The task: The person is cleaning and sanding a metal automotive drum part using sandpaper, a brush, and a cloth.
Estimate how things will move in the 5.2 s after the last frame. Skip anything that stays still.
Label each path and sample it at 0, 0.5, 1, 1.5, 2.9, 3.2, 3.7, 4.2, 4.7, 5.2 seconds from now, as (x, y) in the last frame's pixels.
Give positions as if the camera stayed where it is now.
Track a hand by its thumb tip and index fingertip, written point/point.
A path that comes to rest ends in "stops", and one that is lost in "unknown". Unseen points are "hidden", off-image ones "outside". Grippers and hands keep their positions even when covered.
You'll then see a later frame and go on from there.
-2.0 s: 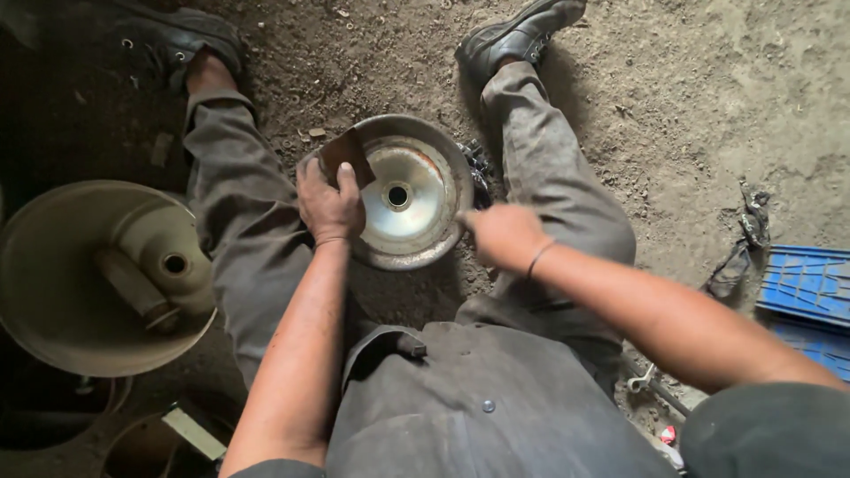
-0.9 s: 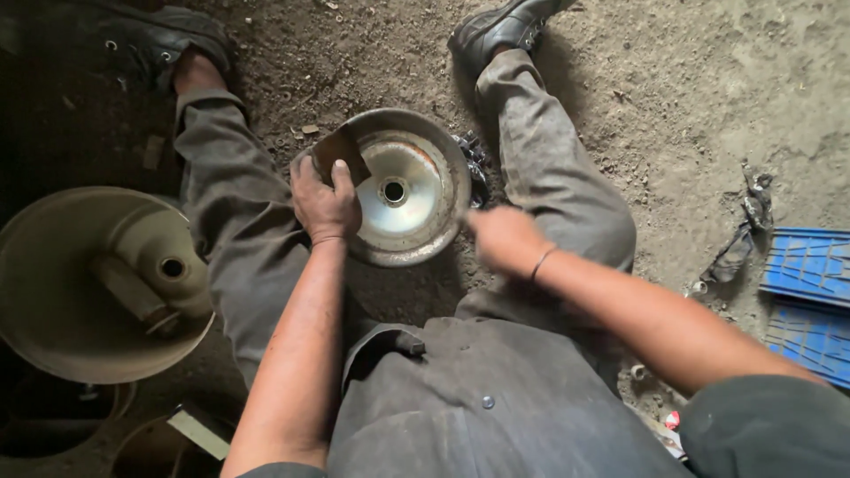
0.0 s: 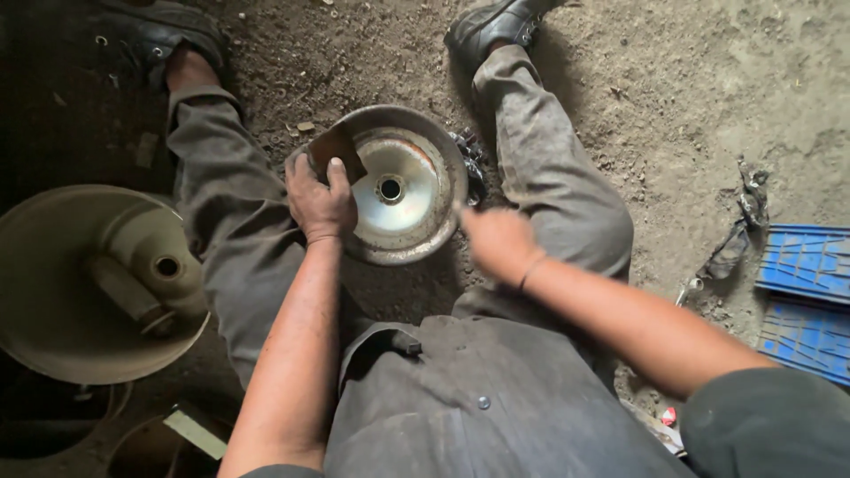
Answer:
round metal drum part: (389, 187) (390, 185) (389, 184) (389, 187) (393, 188) (390, 186) (394, 186) (378, 174) (375, 176) (371, 176)
brown sandpaper sheet: (337, 151) (337, 150) (338, 148) (337, 151) (340, 152) (337, 153) (337, 149) (317, 170) (318, 146) (318, 148)
slim metal scraping tool: hidden hidden hidden hidden hidden hidden (477, 207) (467, 159) (489, 127) (493, 136)
left hand: (336, 160)/(316, 151) (337, 162)/(316, 153) (337, 161)/(316, 153) (337, 162)/(318, 155) (339, 161)/(319, 154) (337, 160)/(316, 151) (331, 155)/(315, 144) (312, 169)/(315, 156) (317, 147)/(298, 137) (319, 151)/(299, 141)
right hand: (479, 235)/(462, 201) (478, 235)/(460, 203) (478, 232)/(460, 199) (476, 230)/(459, 206) (479, 233)/(463, 209) (465, 263)/(446, 234) (479, 220)/(479, 200) (464, 137)/(466, 138) (446, 138)/(462, 137) (462, 139)/(466, 141)

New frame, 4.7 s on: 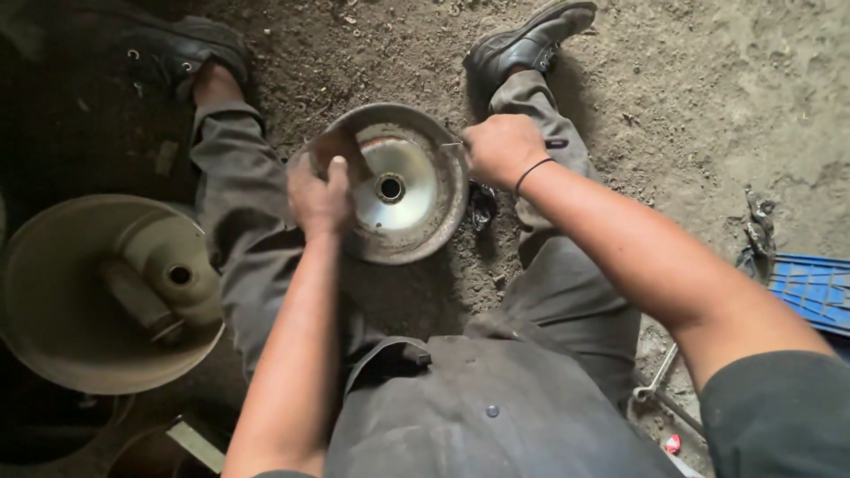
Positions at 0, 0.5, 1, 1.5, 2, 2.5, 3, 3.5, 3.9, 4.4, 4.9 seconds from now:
slim metal scraping tool: (502, 143) (506, 152) (503, 204) (494, 157) (498, 171) (494, 156) (503, 157) (494, 204) (480, 238) (476, 245) (494, 222)
right hand: (461, 152)/(475, 151) (475, 154)/(479, 156) (485, 197)/(488, 198) (463, 164)/(469, 162) (466, 168)/(472, 168) (464, 149)/(473, 150) (476, 176)/(473, 172) (475, 201)/(478, 202) (465, 241)/(468, 238) (466, 235)/(471, 234) (467, 224)/(472, 226)

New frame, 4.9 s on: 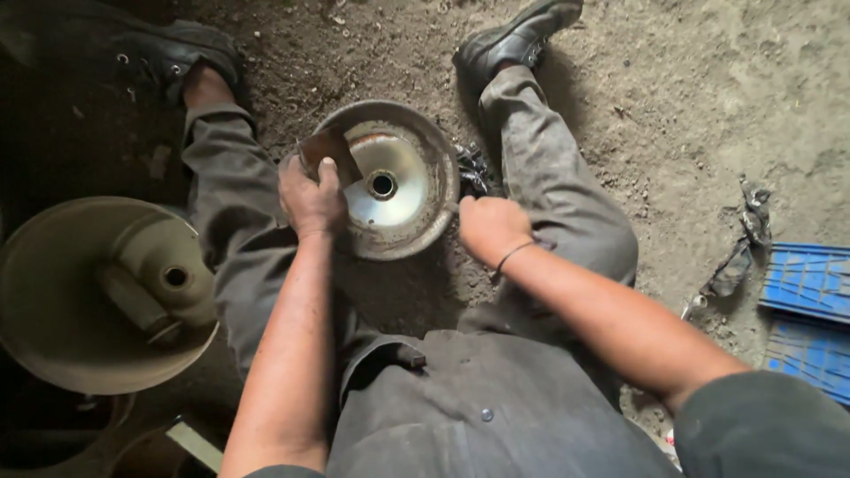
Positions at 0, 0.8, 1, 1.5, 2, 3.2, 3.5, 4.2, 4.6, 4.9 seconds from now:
brown sandpaper sheet: (331, 157) (347, 205) (348, 217) (327, 164) (325, 159) (326, 163) stops
slim metal scraping tool: (491, 218) (469, 140) (462, 114) (458, 128) (471, 143) (480, 180) (482, 190) (481, 197) (485, 178) (486, 173)
left hand: (328, 159)/(314, 156) (340, 210)/(327, 199) (343, 223)/(340, 215) (328, 170)/(305, 158) (325, 165)/(304, 156) (325, 169)/(302, 161) stops
right hand: (464, 220)/(469, 222) (445, 126)/(458, 140) (435, 114)/(445, 112) (442, 137)/(447, 139) (456, 152)/(462, 156) (464, 184)/(471, 187) (465, 195)/(472, 197) (466, 204)/(471, 206) (471, 187)/(476, 191) (471, 183)/(477, 185)

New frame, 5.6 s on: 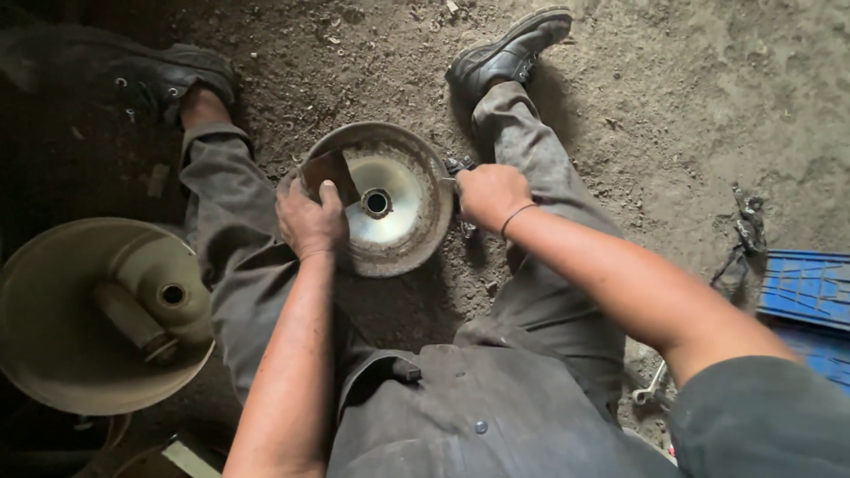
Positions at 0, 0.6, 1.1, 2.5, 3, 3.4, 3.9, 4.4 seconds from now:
slim metal scraping tool: (483, 185) (484, 210) (477, 173) (464, 188) (458, 200) (450, 218) (464, 196) (455, 150)
left hand: (329, 183)/(307, 174) (330, 182)/(306, 173) (327, 178)/(303, 170) (327, 173)/(305, 165) (324, 170)/(302, 165) (324, 170)/(301, 162) stops
right hand: (466, 192)/(468, 192) (466, 222)/(468, 220) (475, 182)/(474, 174) (461, 200)/(438, 179) (459, 210)/(436, 193) (454, 225)/(436, 203) (456, 208)/(447, 189) (439, 160)/(430, 139)

